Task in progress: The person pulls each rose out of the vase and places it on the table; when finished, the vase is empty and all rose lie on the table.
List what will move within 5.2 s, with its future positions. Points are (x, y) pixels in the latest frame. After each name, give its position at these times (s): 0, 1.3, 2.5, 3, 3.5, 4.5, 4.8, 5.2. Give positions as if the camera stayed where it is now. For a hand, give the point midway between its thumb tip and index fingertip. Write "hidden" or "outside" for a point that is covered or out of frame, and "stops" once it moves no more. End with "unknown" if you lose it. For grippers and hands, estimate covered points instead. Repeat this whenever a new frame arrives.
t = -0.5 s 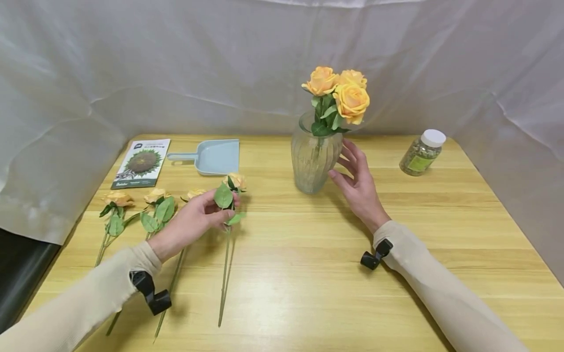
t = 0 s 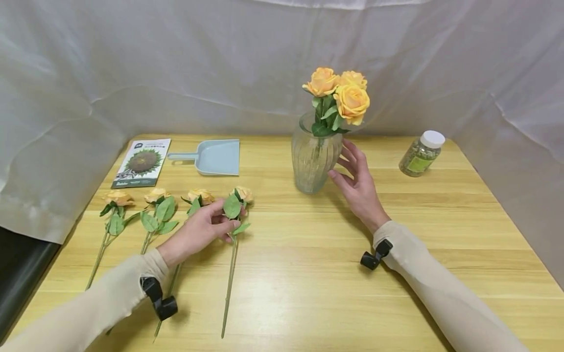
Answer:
yellow rose with stem: (236, 233) (260, 237) stops
yellow rose with stem: (319, 107) (319, 107) (319, 107) (320, 107) (318, 105) (318, 103) (317, 96) (306, 78)
left hand: (243, 217) (245, 184) (322, 112) (325, 113) (324, 108) (323, 109) (321, 100) (309, 75)

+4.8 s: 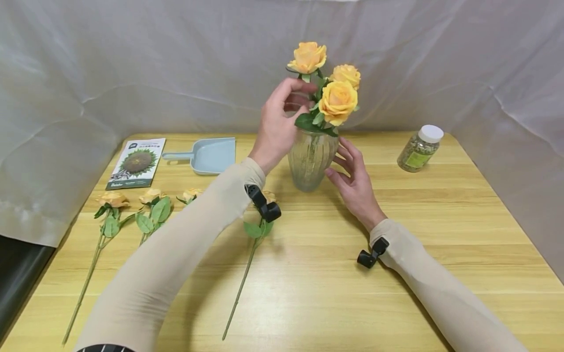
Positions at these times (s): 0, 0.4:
yellow rose with stem: (312, 92) (300, 74)
left hand: (315, 96) (302, 70)

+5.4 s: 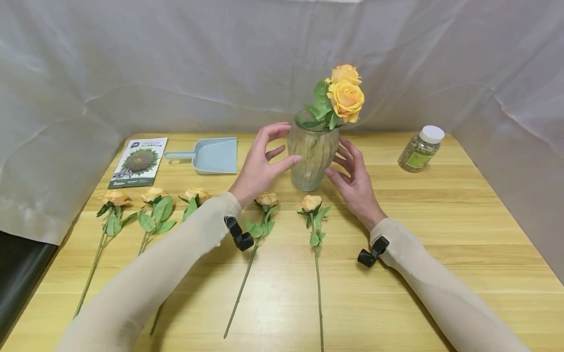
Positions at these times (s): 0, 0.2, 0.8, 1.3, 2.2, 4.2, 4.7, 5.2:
yellow rose with stem: (333, 117) (333, 117) (333, 117) (333, 117) (338, 113) hidden (454, 157) (404, 200)
right hand: (335, 154) (336, 153) (351, 137) (345, 131) (333, 120) unknown

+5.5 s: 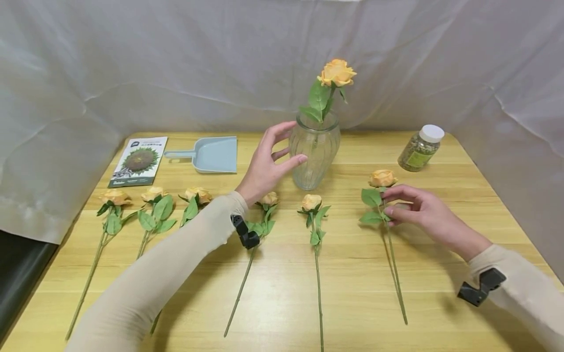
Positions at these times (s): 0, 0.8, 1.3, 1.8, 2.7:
yellow rose with stem: (384, 216) (371, 230) stops
right hand: (384, 205) (372, 214) (398, 167) (379, 118) unknown

